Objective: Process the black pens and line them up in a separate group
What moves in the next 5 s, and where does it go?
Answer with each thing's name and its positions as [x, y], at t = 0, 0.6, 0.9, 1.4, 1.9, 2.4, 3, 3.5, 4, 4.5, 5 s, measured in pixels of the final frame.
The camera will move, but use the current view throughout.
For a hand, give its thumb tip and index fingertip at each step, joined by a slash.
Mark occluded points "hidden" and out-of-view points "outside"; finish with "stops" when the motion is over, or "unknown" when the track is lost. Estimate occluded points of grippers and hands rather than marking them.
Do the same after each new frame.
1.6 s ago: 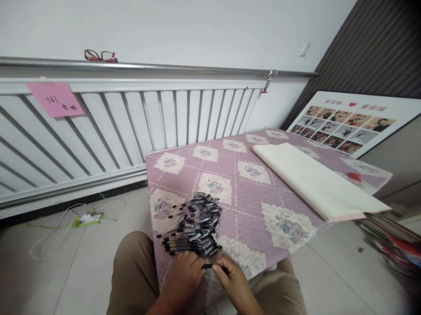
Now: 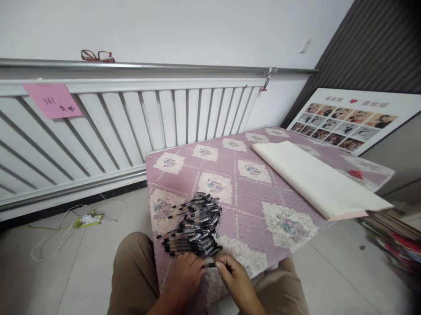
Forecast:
clear pen cap with black clip: hidden hidden hidden hidden [219, 251] [224, 258] [226, 263] [216, 259] [221, 256] stops
left hand: [201, 266]/[203, 267] [200, 268]/[204, 267] [199, 269]/[203, 268] [202, 269]/[208, 264] [202, 269]/[208, 265] [201, 268]/[208, 264] [202, 269]/[208, 264] [201, 269]/[207, 257] [201, 266]/[205, 260] [198, 266]/[204, 266] [200, 268]/[206, 266]
right hand: [217, 261]/[218, 270] [218, 262]/[215, 262] [218, 262]/[217, 268] [222, 257]/[219, 256] [222, 257]/[214, 247] [228, 262]/[228, 261] [229, 265]/[226, 259] [215, 261]/[213, 256] [220, 253]/[219, 249] [216, 256]/[215, 253] [218, 258]/[216, 252]

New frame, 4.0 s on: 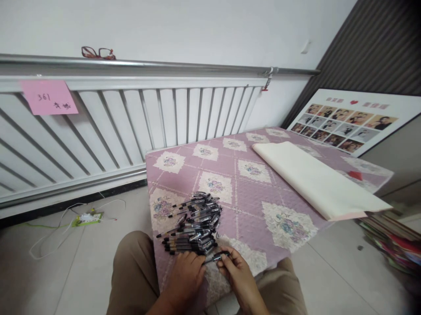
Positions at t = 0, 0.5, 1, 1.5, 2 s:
left hand: [201, 265]/[205, 260] [199, 265]/[204, 265] stops
right hand: [221, 253]/[219, 249] [217, 256]/[215, 252] [219, 257]/[216, 252] [217, 257]/[217, 258] [213, 256]/[213, 258]

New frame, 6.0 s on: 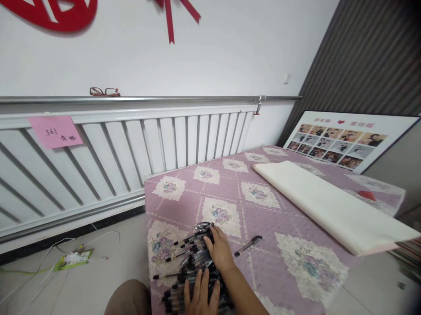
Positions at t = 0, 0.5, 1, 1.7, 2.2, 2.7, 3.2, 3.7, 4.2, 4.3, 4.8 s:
left hand: [215, 298]/[218, 282] [197, 292]/[197, 273] [178, 277]/[172, 255] [181, 271]/[175, 252] [178, 270]/[173, 252] [178, 270]/[175, 252] [180, 303]/[184, 291] outside outside stops
right hand: [207, 235]/[209, 226] [203, 233]/[206, 223] [197, 228]/[196, 220] [212, 257]/[214, 243] [220, 273]/[224, 256] [198, 269]/[205, 251] [232, 291]/[228, 281] [228, 297]/[223, 292] [219, 294]/[215, 291] [218, 300]/[214, 302] [214, 303]/[209, 305]

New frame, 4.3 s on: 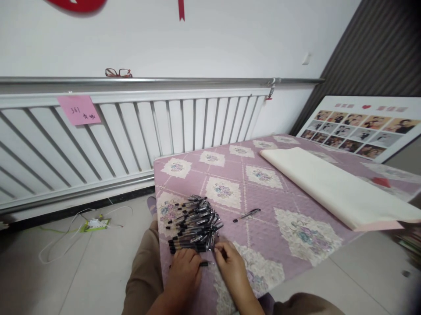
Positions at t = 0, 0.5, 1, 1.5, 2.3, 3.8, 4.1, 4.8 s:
black gel pen: [200, 263] [200, 265] [203, 264] [209, 263] [212, 268] [209, 265] [212, 262] [212, 262]
left hand: [197, 265]/[202, 264] [198, 265]/[202, 264] [202, 266]/[206, 264] [208, 265]/[213, 263] [210, 270]/[216, 267] [209, 266]/[213, 261] [208, 264]/[211, 256] [207, 265]/[211, 264]
right hand: [217, 248]/[214, 250] [214, 251]/[209, 253] [222, 258]/[222, 261] [225, 264]/[220, 262] [222, 268]/[220, 270] [217, 267]/[214, 267] [222, 261]/[220, 263] [224, 261]/[221, 259]

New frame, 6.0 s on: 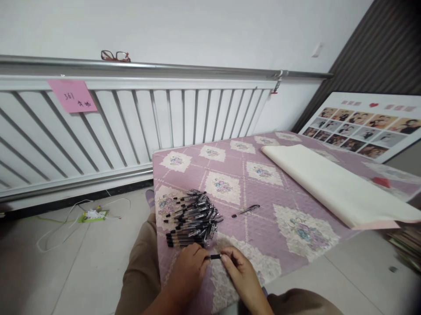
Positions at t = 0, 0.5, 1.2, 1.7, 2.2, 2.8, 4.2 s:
clear pen cap with black clip: hidden hidden hidden hidden [214, 227] [215, 228] [223, 250]
right hand: [222, 255]/[221, 257] [221, 255]/[219, 257] [220, 259]/[218, 257] [221, 253]/[219, 253] [214, 226]/[214, 226] [215, 227]/[214, 225] [223, 249]/[225, 244]

